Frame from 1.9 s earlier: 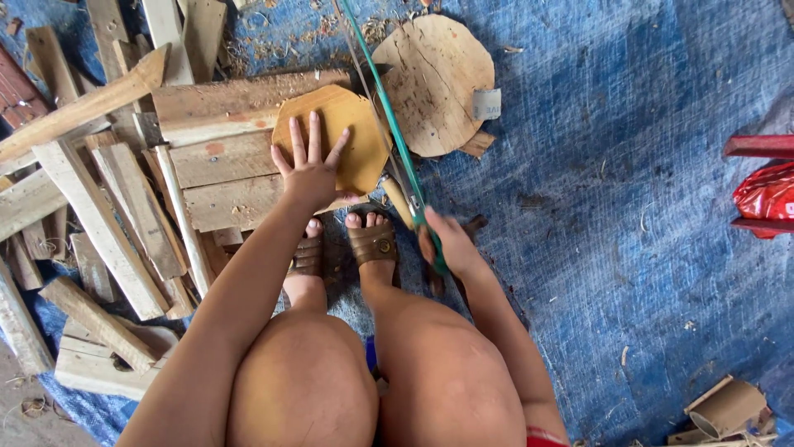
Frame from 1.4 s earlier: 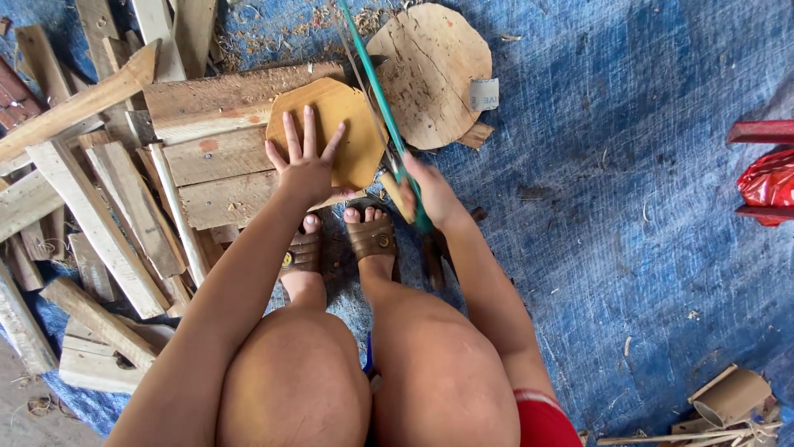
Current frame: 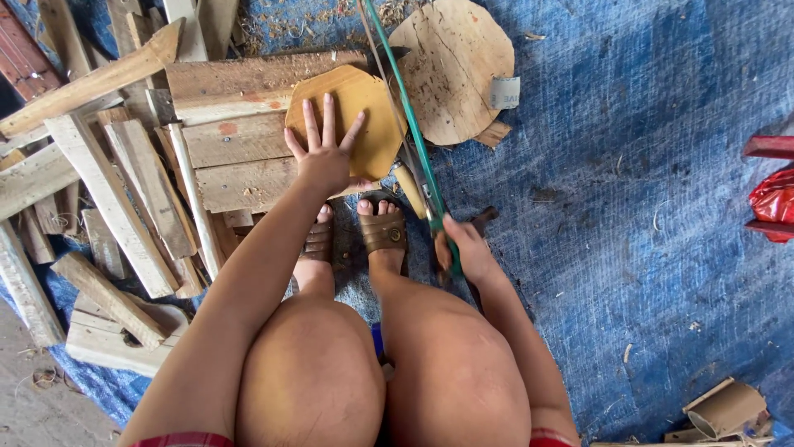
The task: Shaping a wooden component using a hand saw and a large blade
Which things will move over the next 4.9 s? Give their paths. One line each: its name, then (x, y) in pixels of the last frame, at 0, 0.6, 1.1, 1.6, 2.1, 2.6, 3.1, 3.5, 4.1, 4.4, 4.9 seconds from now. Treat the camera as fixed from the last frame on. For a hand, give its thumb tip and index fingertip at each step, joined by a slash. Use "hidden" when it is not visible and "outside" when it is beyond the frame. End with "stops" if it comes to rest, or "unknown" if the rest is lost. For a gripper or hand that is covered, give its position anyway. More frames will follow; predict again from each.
green hacksaw: (407, 117) (429, 126) (405, 123) (413, 138) (413, 120) (420, 110) (423, 129) (432, 121) (430, 112) (428, 112) (425, 146)
right hand: (443, 213)/(447, 265) (448, 212)/(439, 251) (435, 211)/(422, 236) (447, 222)/(453, 263) (455, 194)/(465, 242) (463, 183)/(472, 225) (450, 207)/(455, 248) (470, 188)/(467, 235) (483, 190)/(482, 228) (469, 191)/(467, 239) (453, 229)/(455, 274)

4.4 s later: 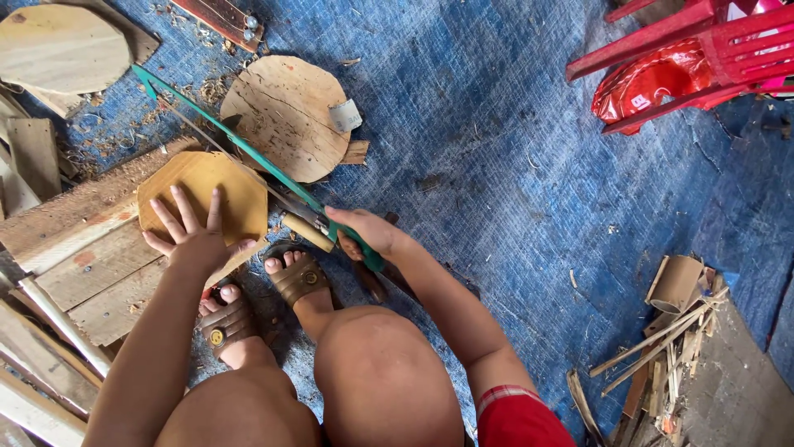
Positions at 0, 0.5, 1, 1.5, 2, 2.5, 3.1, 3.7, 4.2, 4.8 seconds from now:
green hacksaw: (257, 159) (272, 188) (242, 167) (257, 177) (231, 148) (252, 181) (211, 136) (247, 165) (266, 188) (264, 180)
right hand: (330, 208)/(353, 249) (334, 246)/(357, 285) (292, 218)/(320, 262) (324, 243)/(355, 285) (283, 206)/(314, 249) (318, 245)/(340, 286) (270, 202)/(302, 248) (314, 227)/(337, 272) (335, 256)/(359, 296) (333, 248)/(355, 287)

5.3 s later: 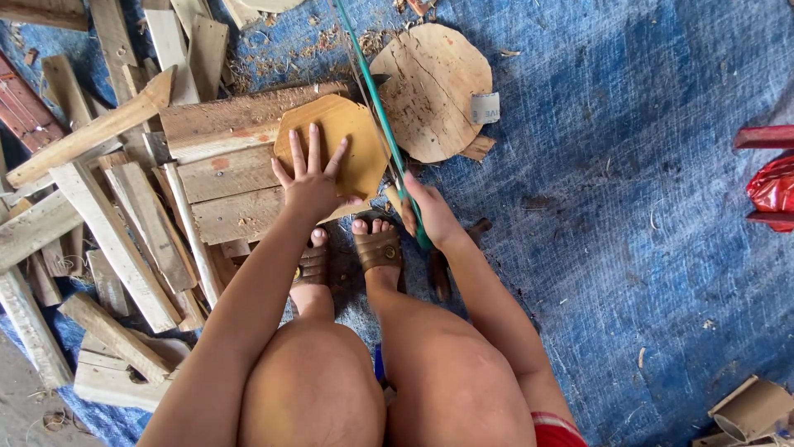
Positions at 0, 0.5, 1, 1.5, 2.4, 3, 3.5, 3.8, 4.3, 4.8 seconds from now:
green hacksaw: (378, 109) (385, 121) (406, 165) (380, 115) (397, 152) (384, 125) (374, 107) (404, 165) (366, 99) (393, 158)
right hand: (404, 175)/(408, 223) (422, 195)/(427, 246) (450, 256)/(454, 303) (410, 186)/(412, 225) (446, 252)/(425, 285) (424, 204)/(430, 250) (407, 197)/(415, 241) (494, 273)/(452, 291) (401, 182)/(412, 234) (437, 237)/(445, 283)

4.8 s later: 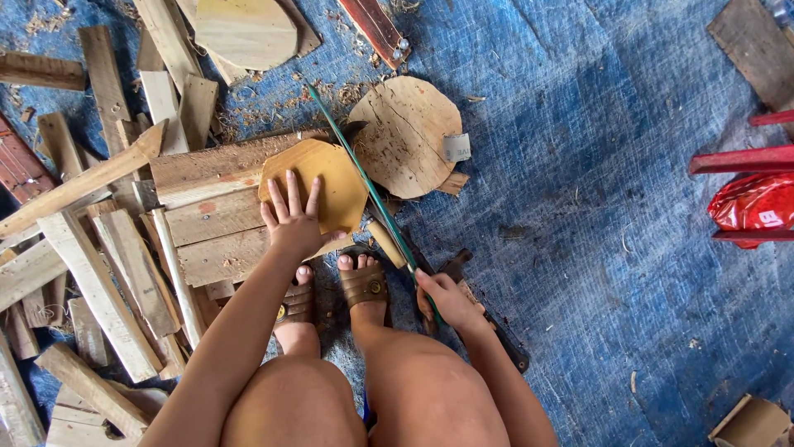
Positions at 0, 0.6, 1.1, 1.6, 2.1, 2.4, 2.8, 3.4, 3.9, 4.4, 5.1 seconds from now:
green hacksaw: (371, 196) (359, 176) (375, 182) (357, 157) (363, 156) (365, 159) (357, 158) (376, 191) (362, 160) (365, 164) (382, 197)
right hand: (416, 268)/(426, 312) (405, 251)/(411, 294) (423, 252)/(435, 299) (401, 238)/(408, 284) (401, 224)/(405, 263) (400, 236)/(397, 263) (389, 235)/(388, 279) (411, 264)/(415, 311) (392, 234)/(397, 278) (402, 234)/(408, 278) (419, 270)/(427, 319)

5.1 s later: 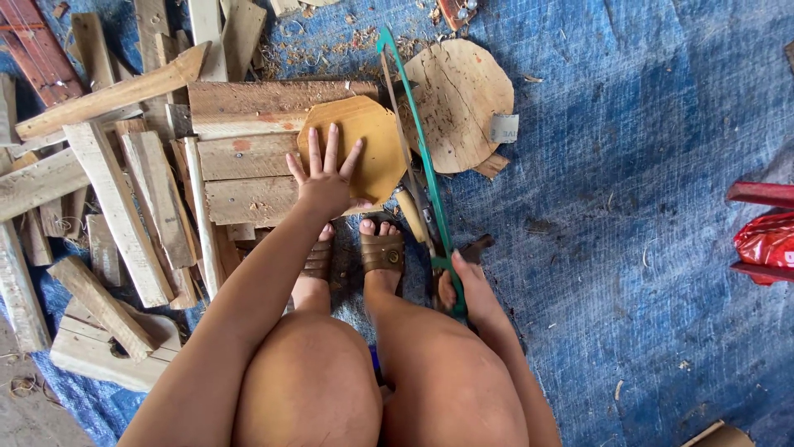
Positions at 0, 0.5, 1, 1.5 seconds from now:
green hacksaw: (427, 168) (420, 137) (412, 122) (424, 173)
right hand: (451, 250)/(451, 300) (441, 219)/(438, 266) (432, 196)/(428, 246) (450, 262)/(451, 311)

